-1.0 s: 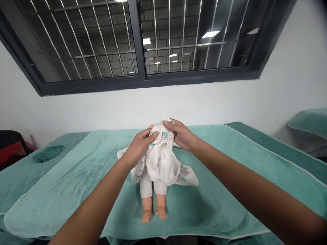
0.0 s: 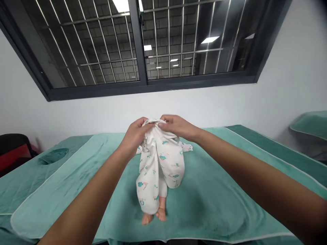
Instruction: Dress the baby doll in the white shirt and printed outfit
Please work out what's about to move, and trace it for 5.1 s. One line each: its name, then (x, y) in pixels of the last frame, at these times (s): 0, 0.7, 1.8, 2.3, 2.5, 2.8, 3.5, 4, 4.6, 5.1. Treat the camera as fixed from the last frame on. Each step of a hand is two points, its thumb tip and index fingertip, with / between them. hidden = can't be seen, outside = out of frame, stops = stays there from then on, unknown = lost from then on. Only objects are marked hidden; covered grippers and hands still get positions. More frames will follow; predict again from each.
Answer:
white printed baby pants: (159, 158) (159, 160) (156, 164) (152, 172) (148, 210) (153, 227) (154, 195) (152, 185) (150, 179) (153, 175)
baby doll: (162, 192) (162, 192) (162, 192) (162, 192) (162, 192) (162, 192) (152, 163) (152, 157) stops
left hand: (158, 124)/(154, 129) (159, 135)/(164, 132) (157, 145)/(157, 142) (157, 151)/(160, 151) (157, 183)/(160, 183) (162, 208)/(161, 207) (157, 171)/(159, 168) (155, 166)/(156, 166) (146, 151)/(144, 155) (154, 156)/(152, 158)
right hand: (159, 129)/(160, 130) (165, 142)/(159, 144) (163, 155)/(155, 154) (159, 168)/(155, 173) (159, 197)/(150, 188) (165, 212)/(159, 206) (173, 179)/(172, 177) (171, 165)/(168, 163) (173, 171)/(168, 170) (155, 147)/(154, 149)

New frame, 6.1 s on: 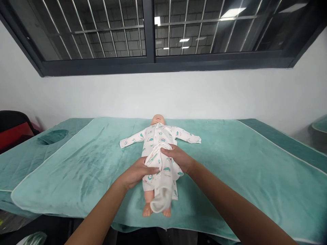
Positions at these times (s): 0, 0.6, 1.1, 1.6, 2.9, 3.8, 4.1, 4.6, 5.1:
white printed baby pants: (162, 174) (153, 194) (149, 208) (154, 196) (151, 200) (154, 181) (154, 181) (154, 181) (154, 184)
white printed baby shirt: (159, 136) (159, 136) (159, 136) (159, 136) (159, 136) (158, 138) (159, 140) (166, 141) (179, 141)
left hand: (159, 163)/(161, 159) (144, 193)/(142, 189) unknown
right hand: (161, 151)/(155, 150) (151, 178)/(154, 177) (152, 189)/(154, 184) (156, 186)/(158, 181) (157, 191)/(157, 181) (161, 154)/(162, 147) (176, 140)/(176, 143) (180, 158)/(180, 159) (167, 177)/(169, 172)

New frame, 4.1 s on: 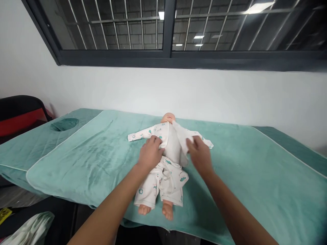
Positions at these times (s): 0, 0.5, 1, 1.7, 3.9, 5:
white printed baby pants: (162, 182) (162, 182) (162, 184) (163, 177) (167, 162) (168, 161)
baby doll: (166, 152) (166, 152) (166, 152) (166, 152) (168, 142) (167, 143)
white printed baby shirt: (169, 139) (175, 140) (191, 126) stops
left hand: (161, 146)/(162, 143) (141, 151)/(141, 150) (150, 166)/(152, 163) (153, 151)/(158, 144) (156, 148)/(157, 142) unknown
right hand: (189, 141)/(188, 144) (191, 160)/(190, 161) (175, 178)/(179, 173) (178, 168)/(185, 170) (182, 149)/(183, 150) (180, 141)/(184, 141)

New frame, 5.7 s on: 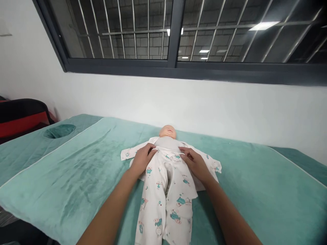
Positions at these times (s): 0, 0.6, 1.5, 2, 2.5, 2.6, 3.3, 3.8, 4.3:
white printed baby pants: (167, 189) (167, 179) (166, 181) (167, 182) (168, 184) (169, 184) (172, 183) (172, 183) (170, 184)
left hand: (155, 150)/(156, 149) (153, 147)/(155, 147) (153, 142)/(154, 141) (151, 147)/(155, 145) (155, 153)/(155, 155) (156, 155)/(157, 155) (160, 160)/(162, 155) (158, 156)/(160, 152) (159, 158)/(161, 155)
right hand: (182, 155)/(186, 159) (179, 144)/(180, 147) (178, 141)/(179, 145) (181, 148)/(180, 151) (183, 159)/(181, 161) (182, 158)/(178, 159) (182, 160)/(177, 154) (181, 157)/(177, 151) (181, 159)/(177, 153)

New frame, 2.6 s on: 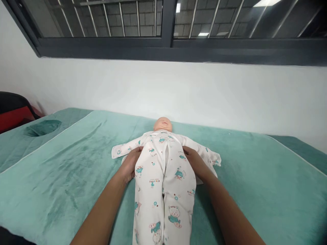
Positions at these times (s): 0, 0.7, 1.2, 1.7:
left hand: (150, 152)/(151, 151) (154, 158)/(157, 151) (152, 153)/(155, 148) (154, 156)/(156, 151)
right hand: (179, 154)/(175, 154) (179, 156)/(174, 148) (178, 153)/(174, 145) (178, 155)/(174, 148)

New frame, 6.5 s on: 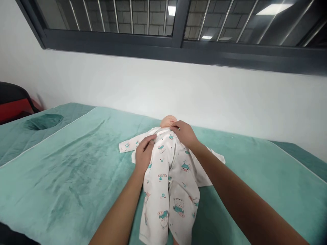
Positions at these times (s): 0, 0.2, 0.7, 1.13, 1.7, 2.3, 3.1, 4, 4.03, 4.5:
white printed baby pants: (170, 182) (170, 186) (170, 183) (169, 182) (170, 189) (170, 190) (176, 208) (187, 220) (188, 221) (179, 217)
left hand: (153, 143)/(156, 138) (161, 146)/(162, 144) (151, 141)/(151, 142) (156, 145)/(153, 148) (142, 183)/(143, 182) outside outside outside outside outside
right hand: (171, 128)/(170, 130) (162, 132)/(164, 133) (179, 131)/(177, 133) (183, 137)/(184, 139) (186, 225)/(180, 220) outside outside outside outside outside

